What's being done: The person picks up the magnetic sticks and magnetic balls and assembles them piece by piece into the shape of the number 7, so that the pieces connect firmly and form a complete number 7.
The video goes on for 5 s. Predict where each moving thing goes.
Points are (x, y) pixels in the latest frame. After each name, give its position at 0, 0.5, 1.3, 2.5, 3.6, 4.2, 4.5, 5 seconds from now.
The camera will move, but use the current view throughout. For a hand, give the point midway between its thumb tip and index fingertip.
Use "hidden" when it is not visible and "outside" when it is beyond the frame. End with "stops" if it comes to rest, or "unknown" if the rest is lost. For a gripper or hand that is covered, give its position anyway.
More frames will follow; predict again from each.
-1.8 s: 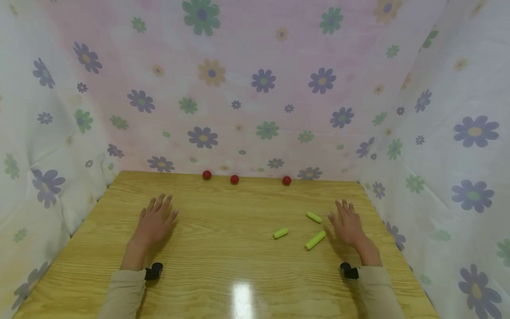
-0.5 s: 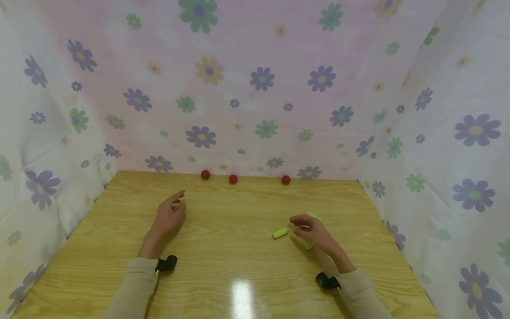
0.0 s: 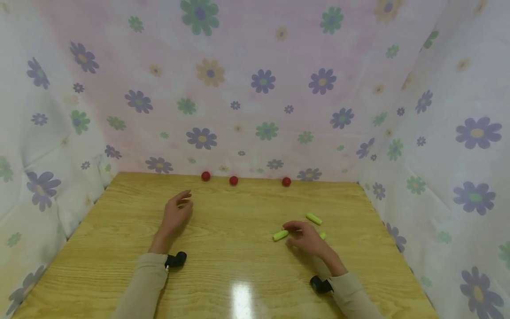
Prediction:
red magnetic ball: (206, 176) (206, 176) (206, 176) (207, 180) (218, 189) (227, 194) (229, 196) (231, 199)
yellow-green magnetic stick: (280, 236) (279, 236) (275, 233) (276, 232) (275, 225) (272, 221) (268, 220) (265, 219)
left hand: (194, 197) (198, 195) (209, 176) (213, 180) (225, 189) (233, 195) (235, 196) (237, 199)
right hand: (290, 234) (286, 235) (282, 235) (282, 235) (282, 225) (279, 222) (275, 221) (272, 219)

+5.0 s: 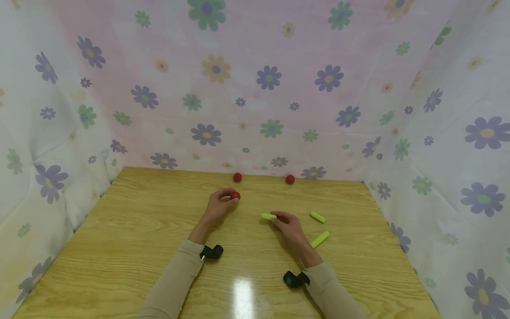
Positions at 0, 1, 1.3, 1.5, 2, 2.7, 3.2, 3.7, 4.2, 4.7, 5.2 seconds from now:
yellow-green magnetic stick: (269, 216) (266, 213) (266, 211) (266, 211) (265, 209) (263, 206) (262, 204) (260, 202) (259, 200) stops
right hand: (276, 217) (274, 214) (273, 212) (273, 211) (272, 210) (270, 207) (269, 205) (267, 202) stops

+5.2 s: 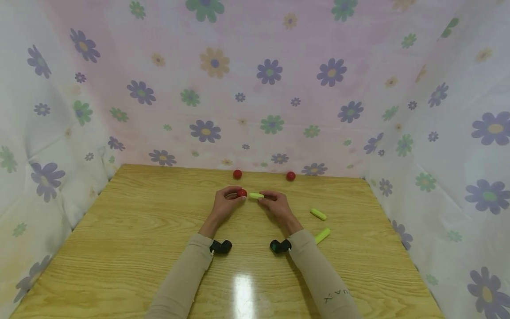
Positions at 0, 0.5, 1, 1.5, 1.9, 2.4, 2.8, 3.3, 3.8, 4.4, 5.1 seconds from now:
right hand: (264, 198) (263, 197) (263, 197) (264, 197) (265, 197) (268, 199) (269, 202) (272, 203) (276, 205) (285, 199) (292, 193)

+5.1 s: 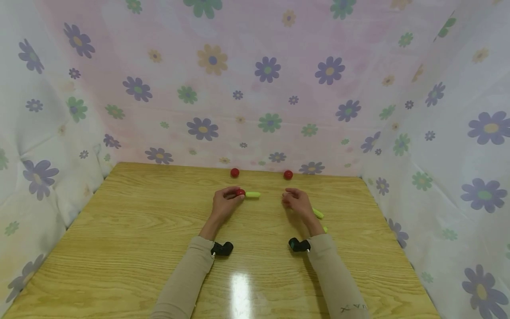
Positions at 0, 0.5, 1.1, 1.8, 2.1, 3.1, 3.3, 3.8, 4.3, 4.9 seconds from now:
red magnetic ball: (288, 175) (288, 175) (288, 175) (288, 175) (288, 175) (288, 176) (288, 176) (288, 179) (291, 181) (292, 186)
right hand: (290, 192) (292, 191) (297, 186) (296, 180) (297, 179) (292, 175) (292, 176) (293, 178) (296, 180) (298, 184)

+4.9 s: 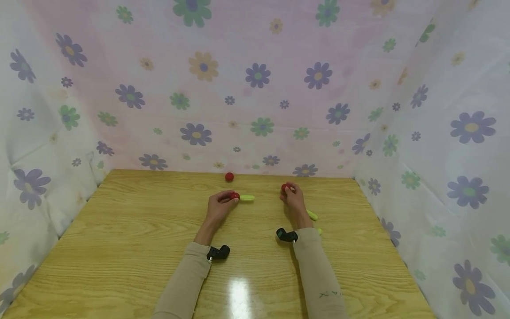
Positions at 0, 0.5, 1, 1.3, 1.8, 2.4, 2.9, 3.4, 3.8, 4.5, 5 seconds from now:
red magnetic ball: (285, 188) (281, 191) (278, 194) (276, 196) (273, 198) (267, 198) (264, 198) stops
right hand: (292, 186) (286, 188) (282, 193) (280, 195) (276, 196) (270, 198) (268, 196) stops

